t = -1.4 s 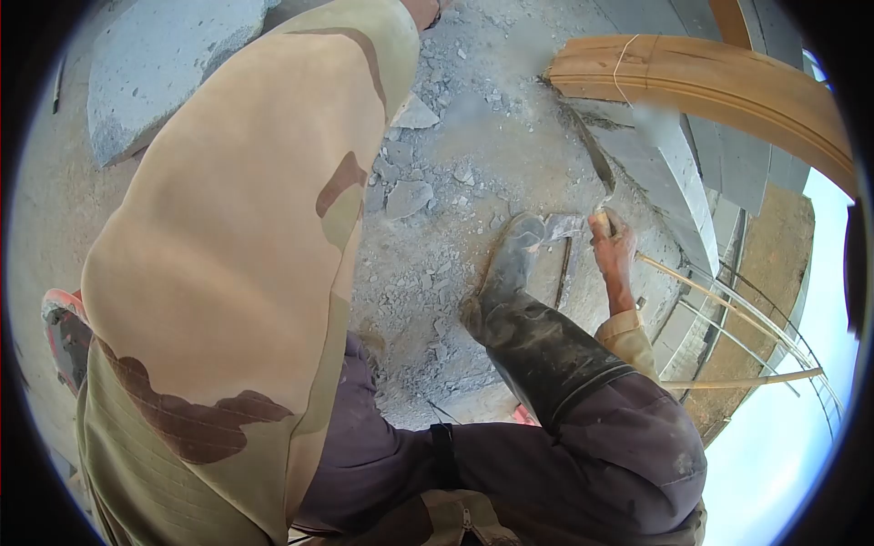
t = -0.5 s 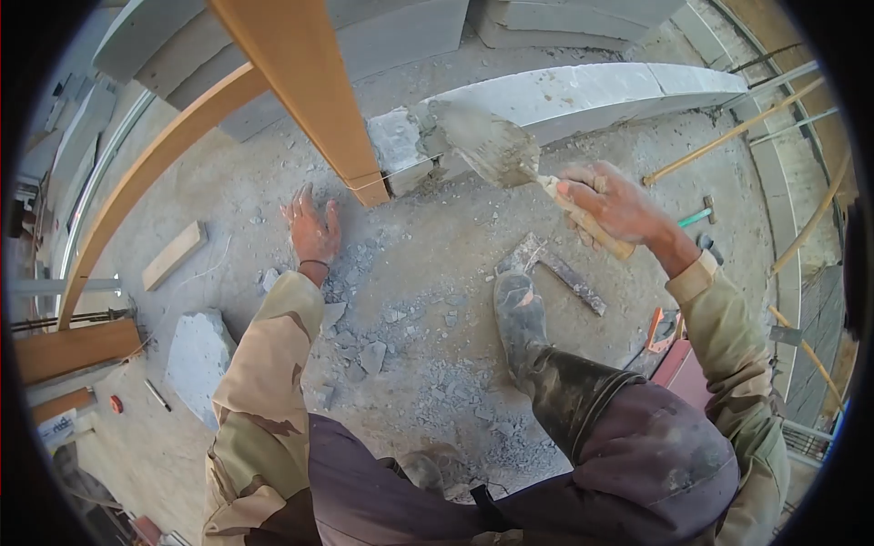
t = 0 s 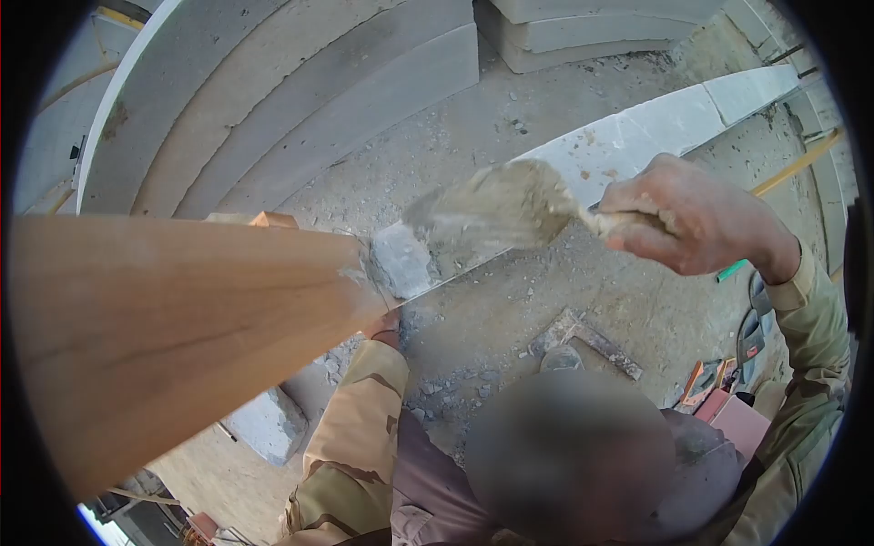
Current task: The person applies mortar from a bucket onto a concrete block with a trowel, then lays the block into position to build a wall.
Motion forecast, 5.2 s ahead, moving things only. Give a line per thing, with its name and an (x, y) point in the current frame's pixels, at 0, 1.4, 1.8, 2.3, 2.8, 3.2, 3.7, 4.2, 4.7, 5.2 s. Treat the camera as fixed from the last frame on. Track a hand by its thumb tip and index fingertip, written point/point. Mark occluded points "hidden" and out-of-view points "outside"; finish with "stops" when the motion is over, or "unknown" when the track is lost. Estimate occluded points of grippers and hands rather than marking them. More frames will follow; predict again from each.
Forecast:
pointed trowel with wooden handle: (535, 207) (440, 179) (450, 178) (448, 179) (442, 180) (432, 175) (450, 179) (474, 156) (485, 168) (482, 145)
right hand: (616, 233)/(629, 221) (467, 150)/(462, 145) (478, 152)/(472, 147) (471, 154)/(465, 149) (470, 158)/(463, 153) (463, 157)/(456, 152) (475, 148)/(462, 143) (497, 121)/(476, 118) (514, 136)/(495, 134) (519, 105)/(483, 101)

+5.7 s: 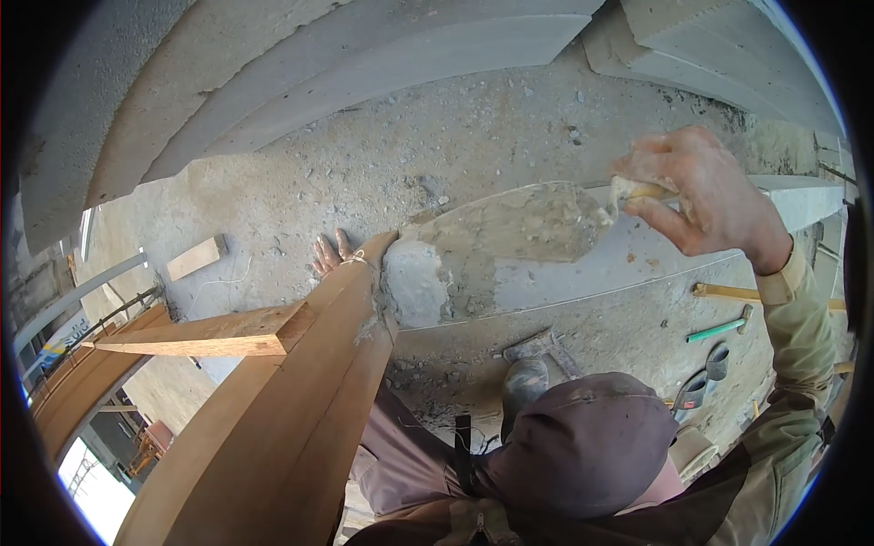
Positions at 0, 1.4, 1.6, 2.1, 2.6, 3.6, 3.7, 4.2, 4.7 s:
pointed trowel with wooden handle: (574, 218) (496, 409) (494, 401) (483, 380) (486, 412) (533, 397) (515, 398) (423, 417) (418, 420)
right hand: (650, 194)/(632, 161) (493, 436)/(495, 433) (497, 433)/(504, 422) (501, 412)/(518, 398) (502, 444)/(515, 429) (530, 429)/(528, 425) (516, 429)/(517, 425) (448, 444)/(457, 436) (442, 445)/(454, 435)

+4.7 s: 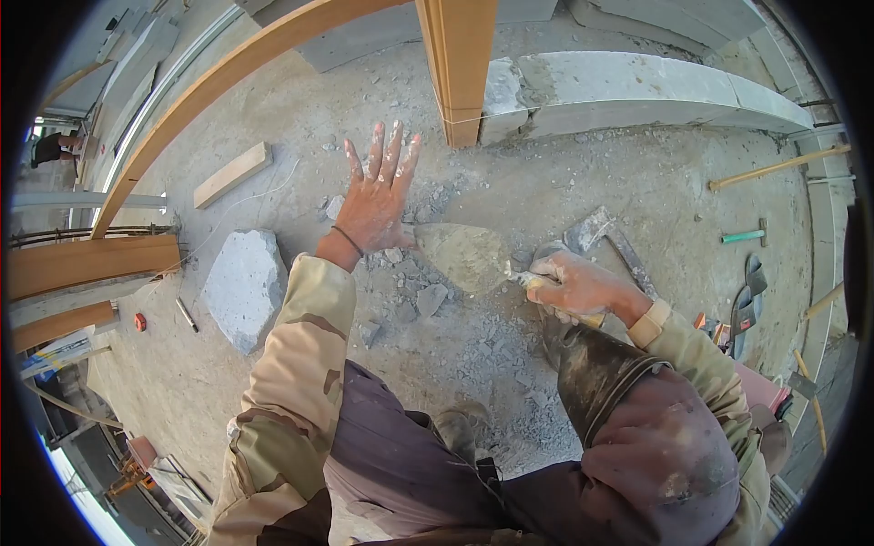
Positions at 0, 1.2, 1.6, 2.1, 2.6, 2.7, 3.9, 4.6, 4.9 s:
pointed trowel with wooden handle: (494, 268) (574, 221) (561, 176) (605, 158) (594, 116) (591, 113) (577, 196) (628, 162) (651, 93)
left hand: (413, 246)/(414, 137) (397, 204)/(348, 139) (400, 209)/(358, 151) (406, 205)/(363, 147) (414, 199)/(370, 146) (416, 200)/(373, 145) (422, 187)/(379, 138) (457, 180)/(413, 120) (481, 150)/(447, 115)
right hand: (531, 294)/(539, 292) (584, 258)/(583, 267) (567, 207)/(569, 222) (628, 189)/(616, 210) (624, 166)/(630, 163) (617, 162)/(625, 158) (618, 246)/(621, 229) (652, 202)/(649, 191) (652, 153)/(644, 158)

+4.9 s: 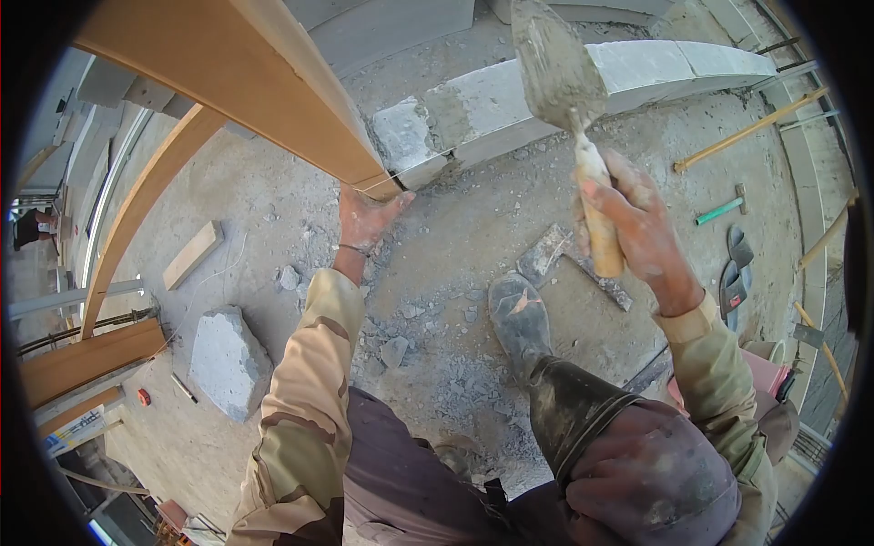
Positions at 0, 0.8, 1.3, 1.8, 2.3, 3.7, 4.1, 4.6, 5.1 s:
pointed trowel with wooden handle: (574, 109) (467, 109) (477, 88) (484, 79) (494, 76) (496, 230) (492, 261) (395, 310) (299, 274)
left hand: (409, 200)/(369, 168) (410, 191)/(380, 173) (410, 192)/(385, 175) (409, 192)/(378, 169) (410, 193)/(379, 169) (409, 191)/(378, 166) (401, 199)/(367, 173) (420, 307)/(440, 307) (337, 284)/(339, 281)
right hand: (581, 188)/(575, 191) (492, 134)/(487, 153) (469, 146)/(471, 159) (470, 140)/(470, 157) (461, 145)/(467, 158) (537, 281)/(526, 270) (528, 311)/(532, 300) (468, 334)/(453, 304) (597, 288)/(608, 272)

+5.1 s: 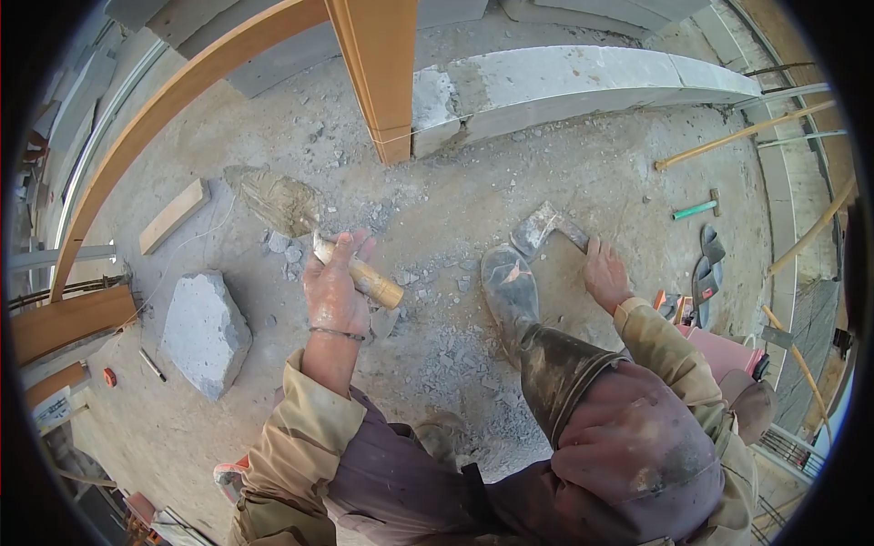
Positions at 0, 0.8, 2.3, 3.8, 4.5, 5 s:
pointed trowel with wooden handle: (303, 224) (306, 221) (303, 221) (308, 223) (284, 235) (446, 232)
metal hatchet: (567, 228) (473, 111) (509, 86) (456, 125) (459, 268) (425, 284)
left hand: (344, 235)/(343, 235) (341, 221)/(340, 221) (336, 225)/(337, 224) (336, 223)/(338, 221) (319, 227)/(325, 226) (445, 266)/(470, 260)
right hand: (583, 266)/(594, 252) (488, 140)/(507, 134) (502, 137)/(520, 136) (484, 171)/(498, 170) (487, 289)/(499, 285) (477, 290)/(476, 281)

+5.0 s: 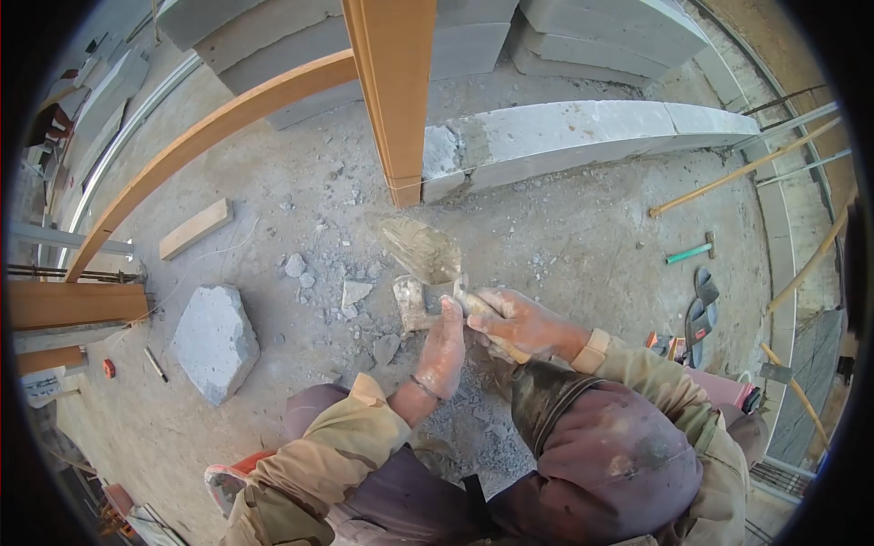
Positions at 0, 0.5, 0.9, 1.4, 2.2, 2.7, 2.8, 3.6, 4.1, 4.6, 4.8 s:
pointed trowel with wooden handle: (445, 270) (547, 175) (470, 148) (484, 131) (499, 136) (523, 94) (523, 90) (503, 119) (516, 140) (479, 139) (501, 136)
metal hatchet: (426, 317) (450, 319) stops
left hand: (444, 299)/(466, 296) (421, 243)/(385, 235) (424, 201)/(355, 148) (428, 194)/(361, 145) (425, 193)/(363, 146) (426, 195)/(366, 148) (425, 195)/(365, 147) (426, 196)/(366, 148) (427, 193)/(375, 152) (424, 196)/(369, 148) (424, 194)/(367, 148)
right hand: (469, 320)/(469, 314) (560, 221)/(559, 231) (473, 184)/(490, 189) (477, 179)/(496, 179) (525, 141)/(537, 163) (541, 139)/(554, 138) (544, 130)/(557, 133) (520, 159)/(524, 178) (511, 200)/(528, 189) (477, 195)/(481, 184) (526, 166)/(518, 175)

